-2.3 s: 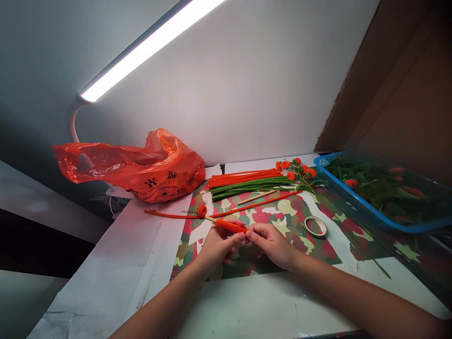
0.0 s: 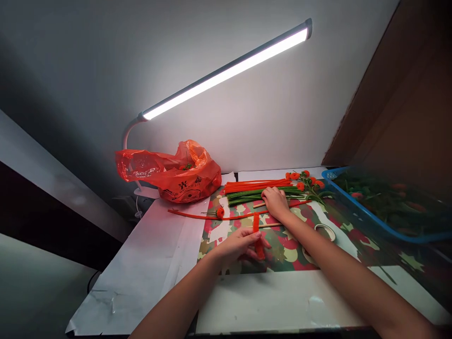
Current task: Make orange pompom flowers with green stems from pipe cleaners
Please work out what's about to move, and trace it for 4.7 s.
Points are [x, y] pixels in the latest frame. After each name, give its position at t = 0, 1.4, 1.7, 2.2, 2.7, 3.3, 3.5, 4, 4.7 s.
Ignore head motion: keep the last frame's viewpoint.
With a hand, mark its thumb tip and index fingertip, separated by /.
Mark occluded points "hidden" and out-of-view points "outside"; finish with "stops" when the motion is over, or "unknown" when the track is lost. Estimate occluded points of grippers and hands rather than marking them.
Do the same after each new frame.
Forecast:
orange coiled pipe cleaner: [258, 235] [220, 209] [220, 208] [230, 211] [243, 222] [234, 216] [240, 220] [234, 216] [253, 242]
green pipe cleaner: hidden [269, 211] [271, 211] [285, 215] [274, 224] [249, 218] [243, 221] [238, 216] [263, 245]
left hand: [260, 231]/[261, 240] [225, 204]/[224, 206] [225, 204]/[225, 206] [239, 210]/[236, 208] [257, 223]/[252, 219] [245, 215]/[242, 212] [253, 220]/[250, 217] [242, 211]/[232, 206] [256, 239]/[255, 243]
right hand: [264, 196]/[263, 199] [280, 214]/[277, 218] [280, 213]/[278, 217] [276, 217]/[274, 220] [264, 225]/[263, 232] [273, 221]/[269, 224] [270, 224]/[266, 228] [274, 220]/[274, 220] [277, 217]/[275, 217]

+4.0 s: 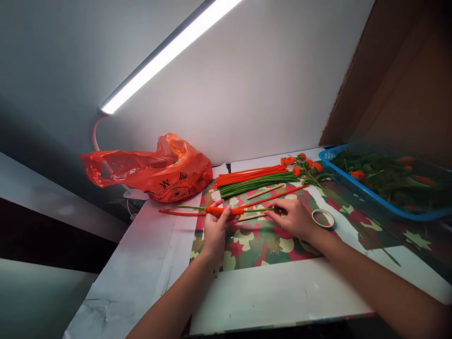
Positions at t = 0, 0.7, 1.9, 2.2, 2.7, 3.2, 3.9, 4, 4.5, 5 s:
orange coiled pipe cleaner: [224, 211] [246, 236] [249, 237] [246, 232] [249, 233] [247, 232] [247, 226] [247, 225] [248, 221] [251, 223]
green pipe cleaner: [227, 211] [255, 240] [259, 237] [257, 235] [259, 237] [259, 236] [257, 229] [257, 228] stops
left hand: [230, 206]/[222, 200] [248, 233]/[248, 237] [253, 225]/[255, 225] [247, 220]/[249, 218] [251, 222]/[252, 216] [250, 221]/[251, 220] [248, 219]/[248, 212] [247, 220]/[249, 213] [250, 222]/[248, 212] [249, 223]/[253, 218]
right hand: [266, 211]/[267, 212] [268, 209]/[266, 208] [271, 207]/[262, 206] [272, 215]/[259, 217] [267, 216]/[256, 218] [268, 216]/[259, 219] [265, 215]/[260, 213] [267, 214]/[260, 215] [267, 211]/[264, 212] [268, 214]/[263, 219]

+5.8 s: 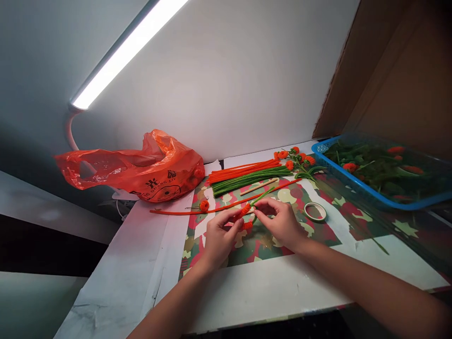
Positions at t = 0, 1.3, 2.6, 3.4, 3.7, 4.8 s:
orange coiled pipe cleaner: [244, 217] [247, 210] [246, 210] [254, 210] [256, 210] [259, 202]
green pipe cleaner: [252, 219] [253, 217] [255, 205] [262, 205] [263, 204] [264, 197]
left hand: [244, 219]/[244, 211] [245, 218]/[245, 215] [242, 214]/[241, 221] [246, 217]/[242, 224] [245, 216]/[242, 224] [238, 216]/[235, 225]
right hand: [256, 211]/[254, 209] [261, 203]/[261, 203] [258, 202]/[257, 202] [265, 195]/[269, 201] [268, 193]/[271, 199] [276, 185]/[283, 193]

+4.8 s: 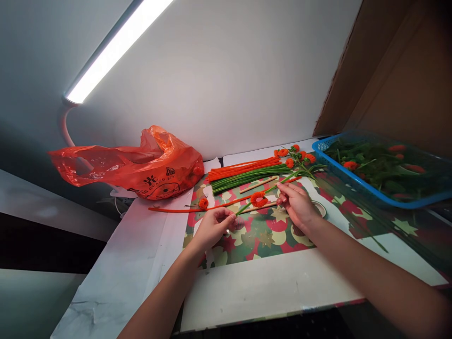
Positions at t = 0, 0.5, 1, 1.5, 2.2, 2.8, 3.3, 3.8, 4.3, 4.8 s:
orange coiled pipe cleaner: [258, 200] [256, 215] [248, 225] [250, 225] [247, 214] [252, 215] [249, 224] [248, 221] [251, 216] [256, 218]
green pipe cleaner: [264, 195] [259, 204] [249, 213] [251, 214] [252, 207] [255, 207] [251, 214] [253, 212] [255, 206] [259, 206]
left hand: [238, 214]/[234, 223] [248, 219]/[248, 209] [253, 220]/[253, 230] [255, 222]/[254, 234] [253, 223]/[253, 223] [251, 222]/[247, 209] [253, 222]/[254, 225] [253, 221]/[250, 227] [258, 228]/[260, 234] [255, 236]/[243, 243]
right hand: [276, 183]/[283, 191] [265, 193]/[269, 201] [249, 208]/[251, 216] [254, 201]/[256, 206] [257, 200]/[260, 202] [256, 200]/[255, 201] [250, 211]/[250, 211] [254, 205]/[256, 212] [256, 202]/[259, 205] [262, 193]/[264, 199]

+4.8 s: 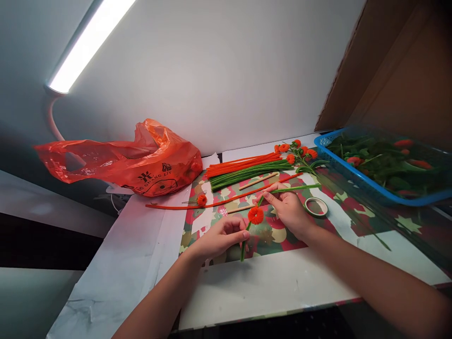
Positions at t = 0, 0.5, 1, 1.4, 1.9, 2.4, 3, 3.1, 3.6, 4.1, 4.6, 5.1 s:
orange coiled pipe cleaner: [256, 216] [250, 215] [250, 223] [248, 224] [247, 221] [248, 227] [253, 233] [251, 233] [247, 232] [247, 226] [247, 228] [247, 230]
green pipe cleaner: [259, 203] [253, 205] [250, 211] [249, 212] [250, 210] [249, 213] [250, 220] [249, 219] [247, 218] stops
left hand: [255, 234]/[242, 241] [254, 221]/[253, 223] [253, 221]/[254, 224] [254, 221]/[250, 231] [253, 217]/[248, 230] [249, 216]/[248, 223] [249, 221]/[254, 230] [249, 222]/[254, 230] [247, 220]/[250, 230] [247, 215]/[246, 225] [248, 219]/[243, 228] [251, 223]/[243, 232]
right hand: [262, 190]/[264, 196] [258, 197]/[259, 200] [253, 206]/[254, 208] [253, 205]/[254, 205] [254, 198]/[257, 195] [251, 207]/[252, 205] [249, 212]/[250, 211] [249, 213]/[249, 211] [248, 211]/[249, 209] [244, 224]/[250, 222] [246, 226]/[250, 226] [246, 227]/[252, 227]

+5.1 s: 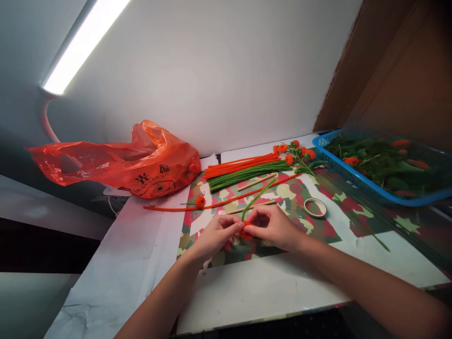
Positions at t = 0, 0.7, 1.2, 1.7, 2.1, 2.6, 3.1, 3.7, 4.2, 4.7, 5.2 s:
orange coiled pipe cleaner: [246, 232] [244, 227] [240, 208] [241, 207] [236, 213] [236, 211] [241, 217] [238, 218] [241, 220] [244, 218] [242, 227]
green pipe cleaner: [243, 218] [239, 214] [228, 206] [231, 205] [226, 213] [226, 212] [230, 215] [228, 215] [231, 216] [230, 220] [231, 221]
left hand: [249, 224]/[241, 234] [246, 217]/[244, 220] [232, 204]/[231, 210] [232, 205]/[231, 206] [230, 210]/[233, 204] [230, 207]/[226, 208] [235, 207]/[237, 213] [234, 208]/[238, 218] [238, 211]/[242, 221] [242, 217]/[243, 218] [238, 221]/[240, 229]
right hand: [244, 229]/[250, 229] [245, 226]/[247, 225] [249, 206]/[249, 209] [256, 206]/[254, 205] [260, 226]/[248, 223] [254, 214]/[250, 210] [245, 222]/[241, 220] [245, 226]/[244, 227] [246, 220]/[247, 226] [249, 216]/[248, 221] [250, 229]/[248, 234]

